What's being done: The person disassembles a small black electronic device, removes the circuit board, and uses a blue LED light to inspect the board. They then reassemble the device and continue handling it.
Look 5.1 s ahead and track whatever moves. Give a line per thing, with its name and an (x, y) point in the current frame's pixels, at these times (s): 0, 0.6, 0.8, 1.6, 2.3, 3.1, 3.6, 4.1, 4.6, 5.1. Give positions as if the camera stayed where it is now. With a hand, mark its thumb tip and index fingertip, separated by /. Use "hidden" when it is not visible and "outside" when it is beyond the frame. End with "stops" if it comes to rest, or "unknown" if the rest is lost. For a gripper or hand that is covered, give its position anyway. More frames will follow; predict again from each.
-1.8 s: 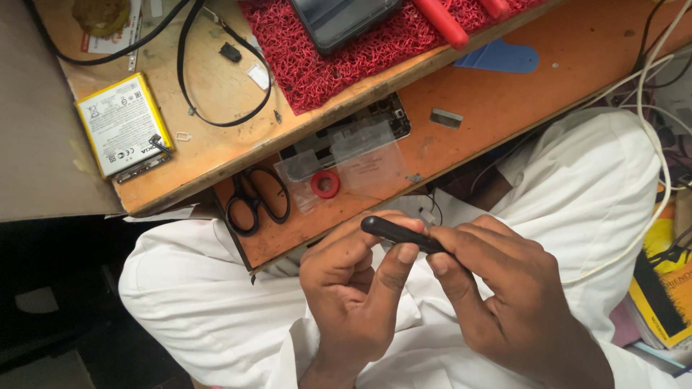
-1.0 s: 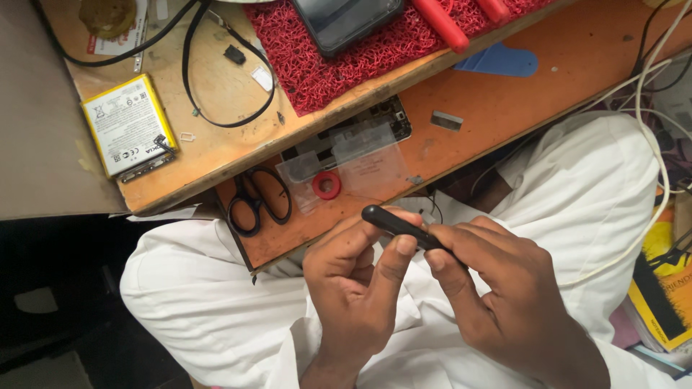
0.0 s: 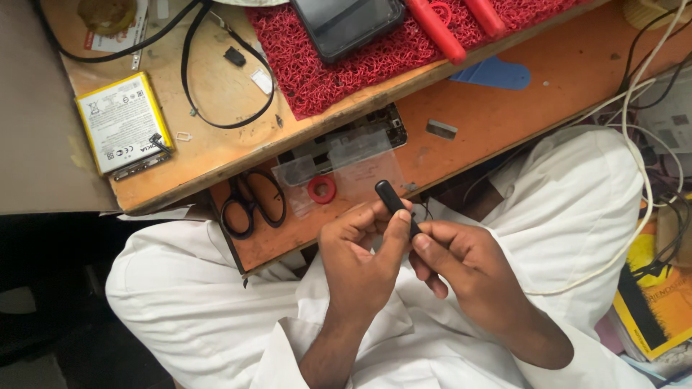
black neckband earphones: (400, 212) (359, 265) (371, 262) (313, 273) (144, 296) (358, 284) (325, 309) (291, 306) (319, 272) (261, 247)
left hand: (403, 215)/(407, 209) (346, 255)/(354, 246) (360, 255)/(368, 247) (290, 262)/(302, 250) (116, 288)/(140, 276) (318, 304)/(329, 289) (314, 304)/(326, 292) (277, 304)/(291, 293) (254, 310)/(234, 279) (274, 278)/(252, 257)
right hand: (421, 239)/(404, 255) (433, 225)/(432, 215) (419, 230)/(418, 219) (396, 307)/(386, 291) (455, 296)/(443, 291) (525, 221)/(520, 206) (510, 265)/(491, 254) (449, 260)/(433, 241) (380, 287)/(373, 265) (253, 242)/(250, 209)

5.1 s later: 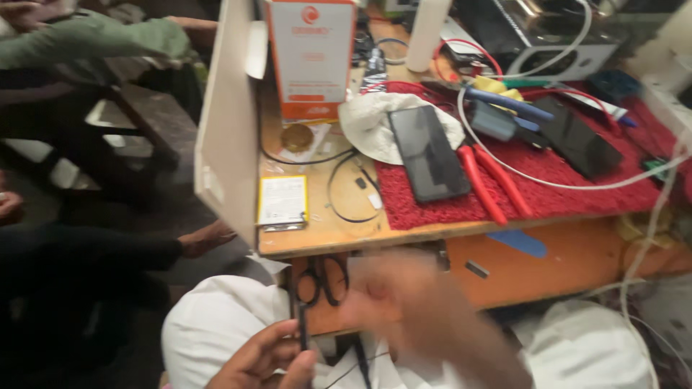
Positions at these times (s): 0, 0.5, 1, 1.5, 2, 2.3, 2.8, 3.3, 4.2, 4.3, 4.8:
black neckband earphones: (303, 330) (304, 364) (305, 373) (332, 343) (358, 330) (380, 333) (385, 334) (388, 337) (382, 318) (383, 319) (387, 321)
black plastic casing cover: hidden hidden (417, 182) (420, 173) (421, 249) (422, 313) (416, 333) (409, 345) (401, 309) (399, 310) (395, 313)
white cloth: (368, 124) (401, 99) (399, 82) (379, 83) (379, 83) (379, 83) (379, 83) (379, 83) hidden hidden hidden
black smartphone in a case: (429, 153) (418, 162) (393, 140) stops
left hand: (306, 362)/(291, 337) (302, 386)/(288, 349) outside/(294, 352) (330, 356)/(315, 317) (353, 338)/(344, 298) (370, 338)/(368, 299) (376, 343)/(378, 305) (379, 348)/(383, 315) (382, 336)/(373, 299) (385, 336)/(376, 299) (389, 334)/(379, 295)
right hand: (354, 302)/(357, 280) (427, 94)/(427, 93) (428, 67)/(428, 57) (414, 178)/(423, 163) (452, 240)/(449, 225) (432, 306)/(434, 299) (432, 320)/(424, 280) (421, 328)/(410, 300) (419, 337)/(413, 314) (415, 338)/(407, 308) (408, 344)/(402, 300)

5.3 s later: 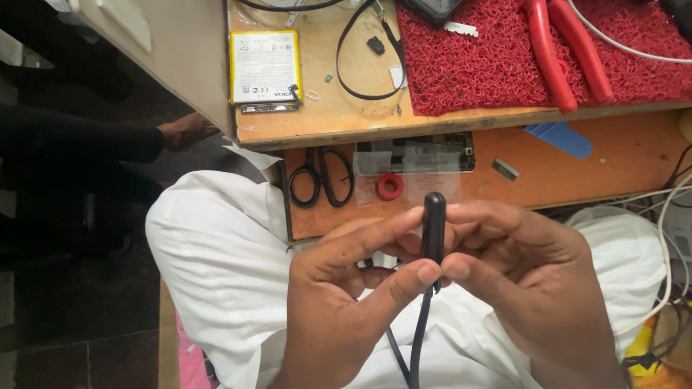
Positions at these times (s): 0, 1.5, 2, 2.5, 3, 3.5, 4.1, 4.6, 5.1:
black neckband earphones: (431, 243) (442, 258) (448, 257) (441, 259) (456, 273) (459, 271) (384, 272) (328, 320) (365, 369)
black plastic casing cover: (436, 232) (448, 248) (456, 251) (450, 251) (464, 268) (468, 265) (392, 265) (332, 313) (374, 368)
left hand: (432, 272)/(421, 214) (433, 283)/(438, 241) (455, 279)/(448, 246) (449, 280)/(444, 259) (443, 304)/(433, 288) (437, 316)/(424, 293) (375, 300)/(367, 287) (311, 358)/(319, 338) outside/(370, 378)
right hand: (453, 270)/(448, 217) (463, 263)/(463, 231) (477, 252)/(468, 232) (462, 265)/(454, 249) (468, 287)/(461, 265) (489, 275)/(468, 251) (400, 271)/(387, 255) (337, 260)/(360, 260) (339, 288)/(341, 256)

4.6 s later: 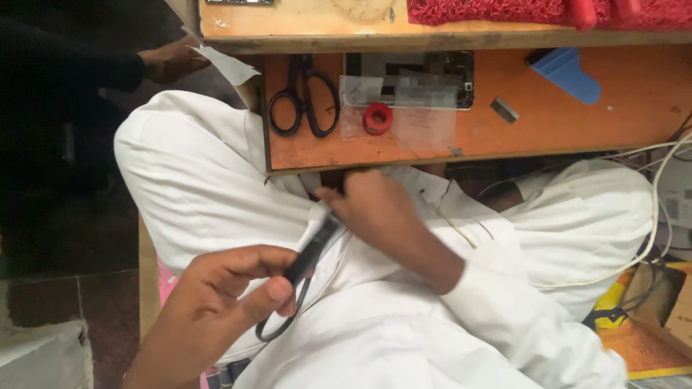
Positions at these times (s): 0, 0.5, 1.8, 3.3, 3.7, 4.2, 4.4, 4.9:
black neckband earphones: (311, 254) (349, 304) (499, 184) (490, 198) (460, 174) (451, 179) (448, 185) (447, 183)
black plastic casing cover: (316, 247) (357, 301) hidden hidden hidden hidden hidden hidden
small metal blade: (504, 110) (504, 110) (504, 110) (504, 110) (504, 110) (519, 112) (500, 115) (497, 109)
left hand: (291, 290)/(301, 272) (334, 332)/(351, 311) (485, 178)/(481, 147) (481, 215)/(486, 172) (462, 185)/(474, 174) (427, 163)/(449, 148) (428, 173)/(443, 154) (422, 172)/(441, 163)
right hand: (326, 197)/(350, 199) (326, 226)/(330, 194) (493, 220)/(484, 184) (501, 220)/(486, 207) (463, 196)/(454, 198) (525, 120)/(517, 102) (505, 117)/(511, 114) (495, 118)/(510, 120)

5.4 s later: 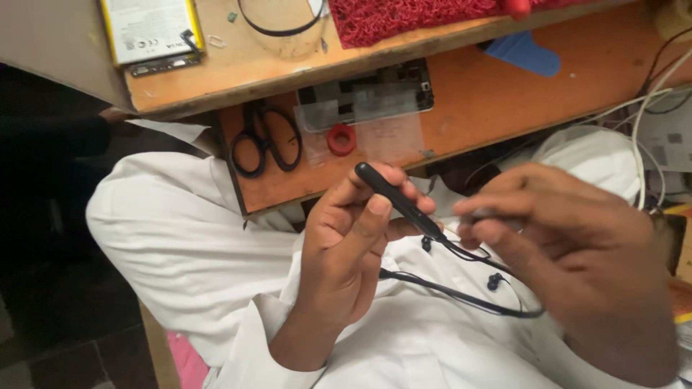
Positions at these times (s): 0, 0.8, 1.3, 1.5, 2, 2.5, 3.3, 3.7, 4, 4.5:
black neckband earphones: (402, 205) (414, 214) (420, 213) (418, 210) (419, 215) (420, 223) (413, 221) (413, 221) (410, 216) (410, 215)
small metal blade: (489, 218) (479, 234) (459, 237) (459, 233) (460, 223) (472, 239) (472, 245) (472, 247) (472, 249) (466, 240)
left hand: (379, 200)/(397, 177) (401, 218)/(410, 192) (414, 220)/(420, 186) (411, 216)/(420, 186) (423, 217)/(425, 189) (422, 233)/(434, 193) (424, 229)/(435, 201) (420, 229)/(422, 184) (413, 221)/(423, 186) (409, 215)/(419, 190)
right hand: (487, 226)/(475, 196) (462, 237)/(463, 213) (457, 240)/(461, 219) (450, 233)/(458, 215) (456, 233)/(462, 213) (461, 249)/(470, 229) (450, 240)/(465, 234) (449, 258)/(456, 239) (450, 262)/(450, 237) (448, 251)/(453, 232)

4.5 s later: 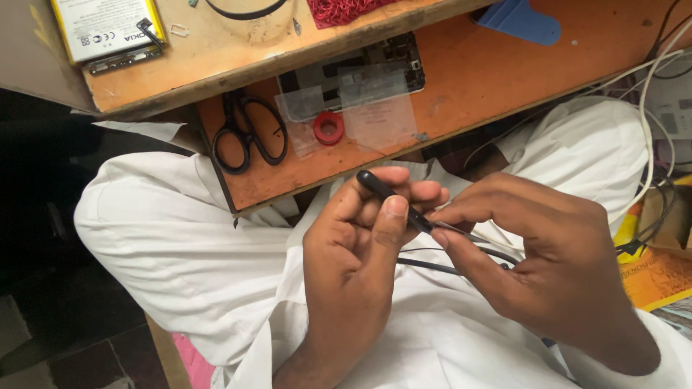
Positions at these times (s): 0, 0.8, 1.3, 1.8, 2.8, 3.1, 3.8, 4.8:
black neckband earphones: (397, 202) (395, 210) (401, 205) (397, 194) (397, 194) (402, 177) (418, 173) (418, 193)
black plastic casing cover: hidden hidden hidden hidden (391, 182) (382, 178) (318, 124) (324, 120)
small metal blade: (452, 229) (451, 242) (449, 219) (456, 82) stops
left hand: (395, 203)/(406, 174) (402, 215)/(409, 186) (394, 197)/(407, 174) (381, 187)/(392, 159) (406, 214)/(391, 157) (406, 210)/(395, 161) (334, 132)/(313, 117) (417, 196)/(415, 170)
right hand: (441, 238)/(444, 218) (430, 246)/(435, 230) (450, 229)/(453, 206) (452, 162)/(452, 135) (423, 226)/(422, 192) (429, 213)/(426, 177) (448, 196)/(422, 187) (435, 220)/(426, 205)

